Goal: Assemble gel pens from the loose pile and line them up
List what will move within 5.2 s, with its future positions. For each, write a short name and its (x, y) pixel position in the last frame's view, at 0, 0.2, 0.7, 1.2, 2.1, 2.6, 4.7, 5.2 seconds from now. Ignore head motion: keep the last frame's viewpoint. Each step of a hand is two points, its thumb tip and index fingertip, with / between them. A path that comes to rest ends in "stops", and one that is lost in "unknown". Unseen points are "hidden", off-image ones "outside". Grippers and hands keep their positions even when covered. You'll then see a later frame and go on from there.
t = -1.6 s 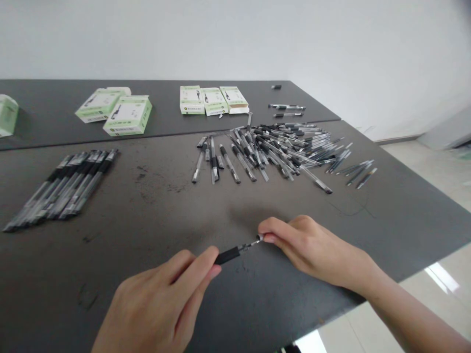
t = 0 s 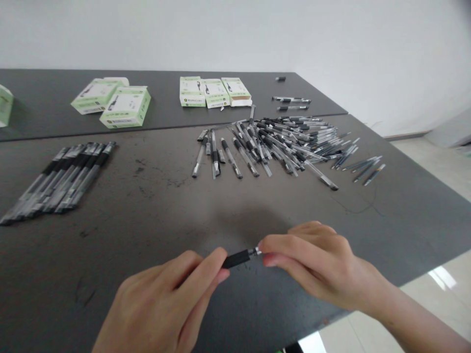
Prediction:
silver pen tip cone: (259, 250) (265, 257) (266, 253) (266, 252) (266, 249) (262, 253) hidden hidden
right hand: (270, 262)/(260, 253) (275, 257)/(261, 255) (311, 272)/(277, 261) (267, 264)/(256, 246) (285, 263)/(276, 239) (278, 255)/(263, 259) (210, 141)/(211, 142) (205, 156)/(208, 148)

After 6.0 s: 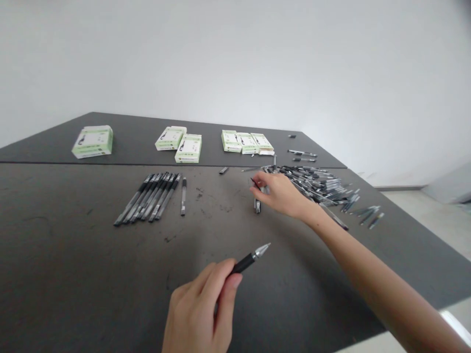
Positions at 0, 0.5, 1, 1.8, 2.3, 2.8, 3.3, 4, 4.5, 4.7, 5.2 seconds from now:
gel pen with black grip: (238, 267) (249, 266) (261, 270) (273, 278) (282, 276) (277, 276) (213, 268) (151, 283) (156, 282) (160, 280) (184, 266)
silver pen tip cone: (262, 250) (270, 253) (280, 261) hidden hidden hidden hidden hidden hidden hidden hidden
clear pen cap with black clip: (255, 183) (300, 241) (300, 253) (302, 269) (304, 271) (297, 272) (228, 239) (158, 251) (165, 250) (167, 249) (189, 234)
clear pen barrel with black grip: (183, 195) (183, 195) (183, 195) (183, 195) (183, 195) (183, 195) (183, 195) (183, 195) (170, 201) (184, 200) (233, 190)
left hand: (232, 276)/(237, 268) (246, 278)/(246, 263) (257, 278)/(259, 265) (269, 283)/(270, 271) (262, 284)/(266, 274) (257, 287)/(263, 278) (215, 274)/(218, 266) (146, 297)/(167, 295) (153, 298)/(169, 294) (154, 296)/(173, 290) (188, 276)/(192, 271)
right hand: (252, 189)/(253, 187) (299, 246)/(291, 242) (301, 259)/(298, 256) (420, 284)/(299, 213) (339, 232)/(264, 205) (322, 237)/(264, 203) (317, 174)/(297, 172) (165, 192)/(177, 196) (171, 195)/(179, 201) (180, 197)/(186, 198) (234, 189)/(235, 192)

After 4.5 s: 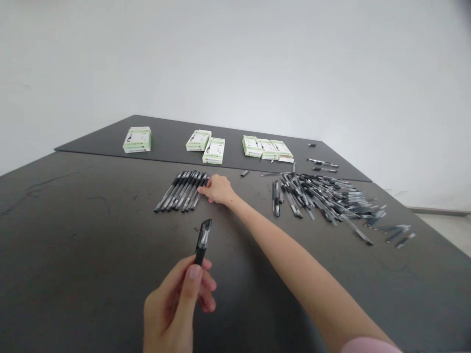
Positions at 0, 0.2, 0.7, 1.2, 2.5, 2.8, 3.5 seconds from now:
gel pen with black grip: (199, 257) (201, 256) (218, 249) (221, 247) (199, 192) stops
clear pen cap with black clip: (205, 232) (206, 232) (222, 223) (226, 223) hidden hidden hidden
clear pen barrel with black grip: (199, 195) (210, 196) (254, 191) (266, 195) stops
left hand: (198, 268)/(207, 270) (200, 267)/(209, 268) (224, 257)/(222, 256) (227, 251)/(226, 255) (200, 272)/(202, 268) (201, 271)/(202, 268) (202, 268)/(204, 265)
right hand: (200, 190)/(206, 196) (207, 193)/(211, 195) (256, 190)/(255, 193) (239, 221)/(243, 233) (201, 175)/(207, 179) unknown

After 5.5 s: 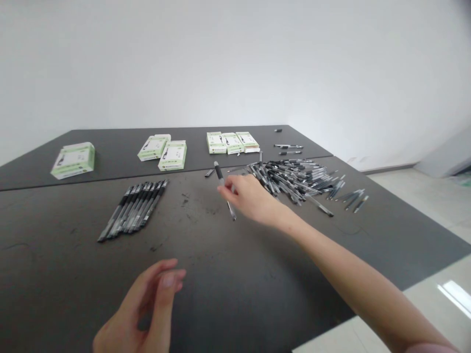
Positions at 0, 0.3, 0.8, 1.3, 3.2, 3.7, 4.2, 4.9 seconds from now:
clear pen barrel with black grip: (225, 192) (247, 275) (234, 278) (213, 279) (251, 259) (248, 259) (234, 262) (237, 258)
black ink refill: hidden hidden hidden hidden hidden (280, 217) (252, 238) (251, 246)
right hand: (220, 192)/(228, 199) (237, 286)/(243, 285) (246, 193)/(253, 199) (234, 181)/(237, 175) unknown

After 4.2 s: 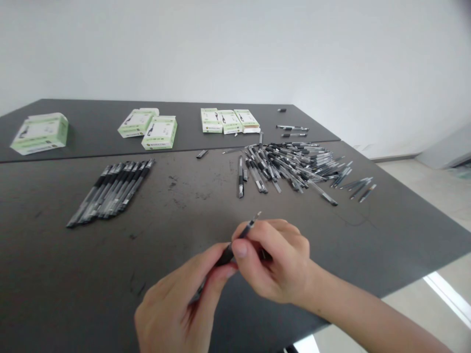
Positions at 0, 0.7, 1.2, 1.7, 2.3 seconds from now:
clear pen barrel with black grip: (217, 266) (221, 260) (230, 261) (215, 256) (215, 256)
black ink refill: (244, 234) (242, 242) (239, 241) (235, 240) (234, 241)
left hand: (222, 267)/(228, 252) (224, 271)/(227, 253) (230, 273)/(235, 253) (214, 269)/(220, 248) (212, 271)/(219, 249)
right hand: (235, 247)/(235, 256) (261, 234)/(251, 242) (254, 250)/(248, 253) (247, 178)/(251, 178) (247, 177)/(249, 177)

